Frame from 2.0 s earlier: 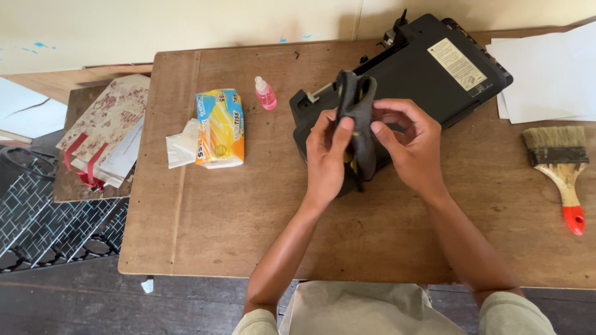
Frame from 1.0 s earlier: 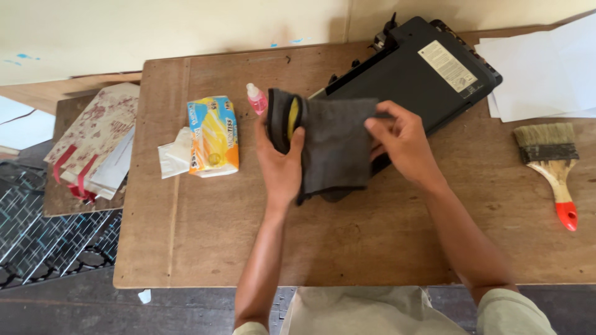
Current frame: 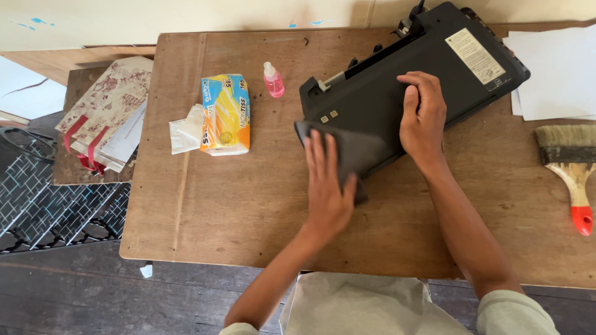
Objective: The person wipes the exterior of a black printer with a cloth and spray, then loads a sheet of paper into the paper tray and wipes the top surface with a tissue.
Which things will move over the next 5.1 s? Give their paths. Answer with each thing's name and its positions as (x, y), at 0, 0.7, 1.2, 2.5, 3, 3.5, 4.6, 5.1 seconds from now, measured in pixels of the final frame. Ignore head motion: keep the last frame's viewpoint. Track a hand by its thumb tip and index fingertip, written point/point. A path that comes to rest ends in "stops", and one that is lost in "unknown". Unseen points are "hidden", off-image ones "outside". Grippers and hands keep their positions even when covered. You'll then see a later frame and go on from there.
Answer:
gray and yellow cloth: (340, 156) (330, 154) (348, 157) (339, 156) (342, 163) (348, 175) (400, 118) (334, 167)
left hand: (350, 173)/(326, 135) (343, 162)/(307, 143) (361, 185)/(362, 152) (353, 190)/(361, 170) (353, 175)/(355, 163) (352, 189)/(371, 174) (426, 150)/(429, 104) (333, 194)/(350, 163)
right hand: (411, 86)/(401, 79) (402, 88)/(396, 81) (401, 87)/(396, 80) (400, 87)/(396, 81) (400, 89)/(396, 82) (399, 90)/(395, 83) (503, 64)/(443, 64) (476, 61)/(438, 61)

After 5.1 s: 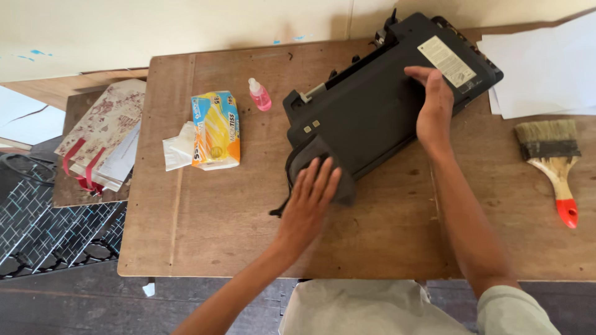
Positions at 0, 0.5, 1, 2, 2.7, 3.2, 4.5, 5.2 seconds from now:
gray and yellow cloth: (317, 173) (336, 164) (377, 135) (303, 132) (297, 123) (331, 176) (309, 157) (320, 162)
left hand: (317, 199)/(331, 169) (350, 180)/(357, 144) (395, 155)/(403, 116) (293, 127)/(280, 112) (287, 119)/(297, 116) (334, 172)/(296, 155) (309, 154)/(287, 138) (321, 160)/(287, 139)
right hand: (441, 68)/(409, 69) (456, 78)/(413, 72) (472, 75)/(420, 69) (424, 72)/(402, 69) (410, 74)/(396, 73) (406, 76)/(394, 73) (403, 77)/(393, 75) (487, 55)/(485, 45)

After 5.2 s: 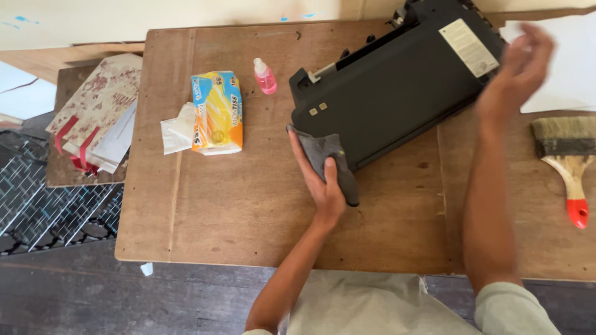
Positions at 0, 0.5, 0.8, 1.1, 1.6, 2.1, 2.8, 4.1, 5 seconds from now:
gray and yellow cloth: (328, 161) (341, 162) (339, 149) (328, 105) (326, 81) (324, 105) (300, 88) (319, 89) (397, 102)
black printer: (396, 87) (399, 93) (401, 97) (404, 92) (412, 92) (417, 90) stops
left hand: (329, 159)/(292, 134) (322, 157)/(287, 128) (314, 156)/(284, 120) (301, 131)/(286, 94) (304, 116)/(297, 79) (317, 133)/(293, 112) (291, 97)/(310, 90) (338, 117)/(317, 87) (423, 134)/(416, 92)
right hand: (520, 45)/(518, 32) (504, 53)/(497, 41) (511, 66)/(509, 51) (517, 78)/(522, 69) (515, 106)/(523, 96) (402, 98)/(425, 61) (383, 103)/(401, 71) (395, 96)/(402, 72) (488, 71)/(429, 58)

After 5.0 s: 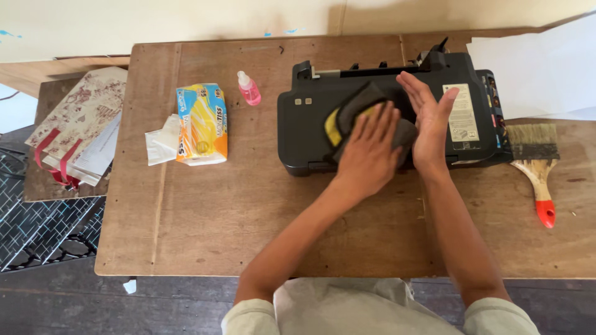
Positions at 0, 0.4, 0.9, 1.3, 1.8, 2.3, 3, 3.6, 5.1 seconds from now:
gray and yellow cloth: (368, 126) (294, 123) (362, 136) (299, 134) (261, 147) stops
small pink spray bottle: (249, 89) (249, 89) (249, 89) (249, 89) (249, 89) (247, 82) (393, 151) hidden (243, 106)
black L120 printer flap: (389, 155) (389, 155) (389, 155) (389, 155) (385, 170) (389, 168) (391, 162) (388, 164) (374, 176)
left hand: (398, 149)/(391, 108) (306, 116)/(277, 91) (383, 166)/(389, 128) (316, 140)/(303, 111) (265, 134)/(227, 119) (256, 78)/(237, 68) (384, 162)/(407, 131) (351, 171)/(362, 150) (258, 105)/(238, 92)
right hand: (455, 92)/(402, 75) (471, 102)/(426, 80) (385, 182)/(376, 175) (394, 170)/(384, 164) (387, 178)/(383, 166) (440, 178)/(392, 163) (468, 175)/(405, 151) (468, 175)/(407, 151) (422, 181)/(367, 162)

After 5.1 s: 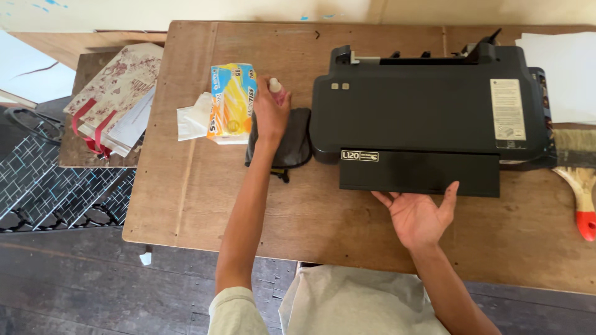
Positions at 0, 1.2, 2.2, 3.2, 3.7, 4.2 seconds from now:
gray and yellow cloth: (287, 141) (287, 161) (393, 173) (444, 170) (353, 164) (462, 157)
left hand: (289, 92)/(272, 78) (290, 135)/(278, 121) (393, 208)/(416, 157) (444, 215)/(467, 157) (356, 205)/(366, 147) (463, 205)/(499, 154)
right hand: (460, 184)/(400, 159) (470, 185)/(406, 162) (491, 191)/(427, 164) (496, 199)/(461, 164) (498, 198)/(422, 163) (506, 200)/(460, 161)

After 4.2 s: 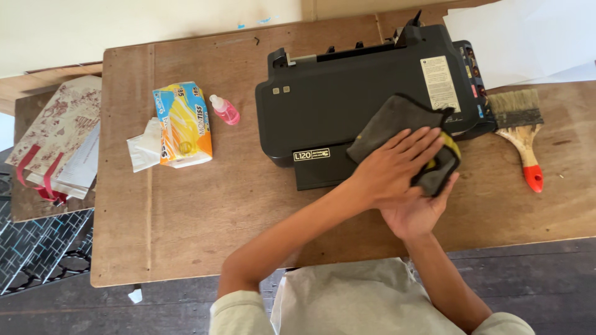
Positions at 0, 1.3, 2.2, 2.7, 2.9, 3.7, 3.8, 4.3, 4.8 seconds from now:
gray and yellow cloth: (407, 144) (332, 167) (362, 169) (345, 164) (398, 160) (425, 164) (429, 166) (364, 171) (410, 173)
left hand: (420, 189)/(442, 136) (350, 201)/(362, 168) (376, 190)/(379, 147) (367, 187)/(371, 142) (418, 178)/(432, 139) (450, 192)/(458, 146) (454, 198)/(464, 148) (390, 227)/(384, 159) (426, 231)/(437, 161)
right hand: (456, 177)/(412, 146) (457, 170)/(380, 153) (453, 169)/(383, 157) (452, 167)/(377, 149) (454, 166)/(399, 144) (499, 175)/(432, 153) (501, 177)/(440, 150) (499, 173)/(420, 149) (497, 174)/(437, 149)

